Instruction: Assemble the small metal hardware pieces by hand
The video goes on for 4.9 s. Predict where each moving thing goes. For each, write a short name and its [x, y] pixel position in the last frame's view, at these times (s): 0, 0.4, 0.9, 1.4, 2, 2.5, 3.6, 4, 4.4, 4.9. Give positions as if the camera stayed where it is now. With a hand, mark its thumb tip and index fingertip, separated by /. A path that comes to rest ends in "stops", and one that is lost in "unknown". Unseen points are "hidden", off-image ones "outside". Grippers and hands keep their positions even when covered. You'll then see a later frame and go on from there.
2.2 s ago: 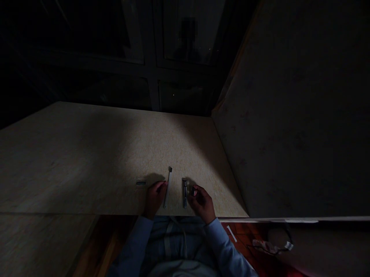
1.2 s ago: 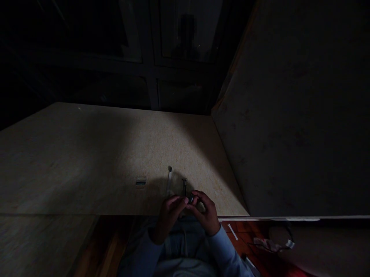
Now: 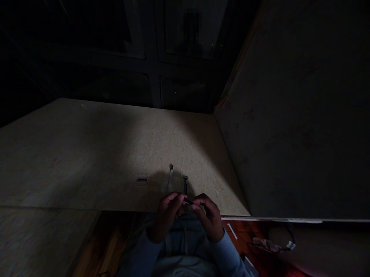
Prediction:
dark razor cartridge: [188, 201] [189, 203] [188, 209] [177, 227] [186, 252] [201, 245] [223, 247] [218, 245] [216, 245] [235, 202]
left hand: [183, 195]/[185, 197] [183, 195]/[186, 198] [183, 199]/[185, 205] [178, 221]/[177, 217] [188, 246]/[187, 228] [202, 235]/[197, 215] [219, 238]/[211, 222] [212, 233]/[208, 224] [212, 232]/[208, 225] [206, 226]/[203, 216]
right hand: [193, 206]/[194, 205] [193, 209]/[193, 206] [192, 214]/[191, 208] [180, 243]/[179, 223] [188, 250]/[191, 235] [200, 238]/[202, 222] [215, 240]/[218, 228] [210, 240]/[212, 227] [210, 240]/[211, 224] [236, 204]/[229, 192]

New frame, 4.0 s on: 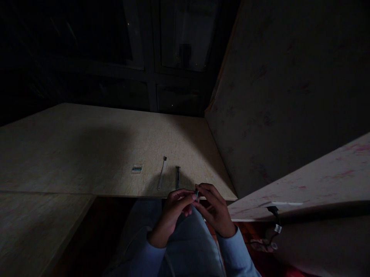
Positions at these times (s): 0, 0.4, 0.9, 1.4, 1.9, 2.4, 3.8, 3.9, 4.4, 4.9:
dark razor cartridge: [197, 193] [197, 193] [220, 180] [221, 179] stops
razor cartridge with green strip: [137, 169] [137, 169] [137, 169] [137, 169] [137, 169] [137, 169] [151, 182] [153, 183] [165, 186] [182, 186]
clear plastic cartridge case: [137, 169] [137, 169] [137, 169] [137, 169] [137, 169] [137, 169] [150, 183] [152, 185] [162, 190] [173, 189]
left hand: [196, 195]/[195, 195] [196, 193]/[194, 196] [191, 192]/[191, 193] [189, 196]/[189, 197] [183, 193]/[183, 195] [142, 177]/[141, 174] [154, 186]/[149, 172] [155, 188]/[152, 173] [164, 191]/[165, 177] [174, 195]/[172, 178]
right hand: [195, 204]/[195, 188] [195, 203]/[195, 188] [223, 185]/[217, 177] [224, 181]/[218, 177] [223, 185]/[218, 177] [192, 185]/[189, 183] [160, 187]/[157, 179] [157, 187]/[153, 178] [167, 189]/[163, 186] [183, 189]/[181, 187]

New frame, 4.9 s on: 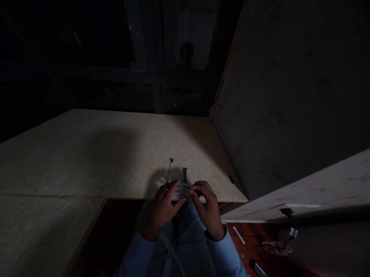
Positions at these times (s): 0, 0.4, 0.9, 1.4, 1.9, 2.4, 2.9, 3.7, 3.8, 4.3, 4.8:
razor cartridge with green strip: [190, 189] [209, 186] [220, 184] [219, 182] [194, 176] [170, 178] [163, 177] [180, 180] [182, 181] [189, 177] [192, 175]
clear plastic cartridge case: [181, 192] [198, 181] [218, 175] stops
left hand: [183, 197]/[180, 181] [198, 185]/[196, 172] [221, 181]/[217, 170] [211, 182]/[214, 172] [190, 178]/[191, 175] [168, 179]/[172, 177] [160, 179]/[163, 175] [180, 189]/[185, 184] [182, 189]/[186, 183] [177, 184]/[175, 188] [172, 182]/[172, 186]
right hand: [192, 192]/[190, 190] [210, 192]/[208, 189] [222, 191]/[219, 185] [222, 188]/[218, 182] [199, 179]/[196, 176] [178, 183]/[169, 177] [169, 185]/[169, 178] [182, 186]/[184, 175] [184, 186]/[185, 175] [190, 181]/[191, 172] [191, 179]/[193, 171]

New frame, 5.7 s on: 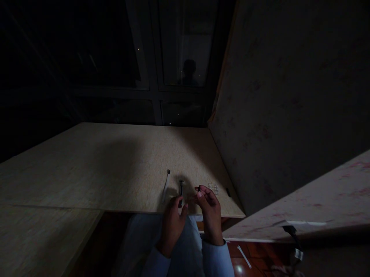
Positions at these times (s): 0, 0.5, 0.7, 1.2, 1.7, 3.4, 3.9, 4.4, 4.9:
razor cartridge with green strip: [198, 189] [200, 192] [198, 192] [185, 189] [175, 179] [189, 191] [195, 190] stops
metal razor handle: [181, 193] [181, 188] [182, 189] [164, 197] [152, 198] hidden [207, 183] hidden hidden
white toothbrush with dark bristles: [165, 188] [165, 188] [165, 188] [165, 188] [165, 188] hidden [206, 180] [210, 184] [214, 189]
left hand: [185, 204]/[183, 197] [185, 191]/[180, 183] [181, 191]/[182, 184] [169, 196]/[169, 193] [153, 191]/[163, 193] unknown
right hand: [199, 192]/[200, 188] [203, 194]/[202, 189] [202, 193]/[200, 189] [187, 192]/[188, 187] [176, 181]/[178, 177] [190, 196]/[188, 186] [195, 196]/[194, 186] stops

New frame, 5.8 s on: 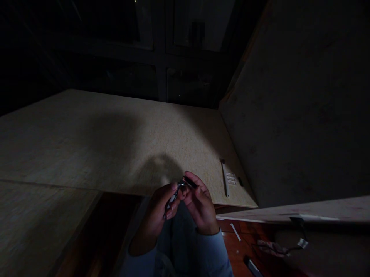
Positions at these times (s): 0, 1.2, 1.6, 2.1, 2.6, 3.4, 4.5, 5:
razor cartridge with green strip: [190, 182] [188, 185] [188, 185] [188, 185] [188, 185] [189, 185] [191, 191] [191, 191]
metal razor handle: [173, 198] [181, 192] [181, 193] [182, 193] [182, 193] [182, 192] [182, 199] [182, 199]
left hand: [177, 184]/[180, 199] [180, 192]/[179, 207] [180, 191]/[181, 207] [180, 192]/[181, 206] [180, 191]/[181, 208] [177, 190]/[180, 205] [177, 199]/[183, 211] [177, 199]/[182, 212]
right hand: [196, 188]/[187, 175] [194, 194]/[188, 177] [193, 195]/[187, 178] [193, 194]/[187, 176] [194, 194]/[188, 177] [195, 193]/[187, 177] [198, 202]/[189, 181] [197, 202]/[189, 181]

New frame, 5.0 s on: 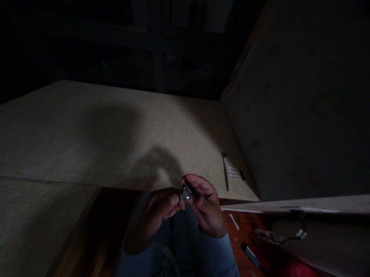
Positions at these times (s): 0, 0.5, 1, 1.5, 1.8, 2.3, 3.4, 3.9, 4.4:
right hand: [198, 200]/[189, 177] [198, 200]/[190, 177] [196, 202]/[190, 178] [197, 204]/[191, 180] [195, 206]/[191, 183] [192, 206]/[189, 184] [196, 199]/[190, 180] [198, 197]/[190, 179] [199, 198]/[190, 181]

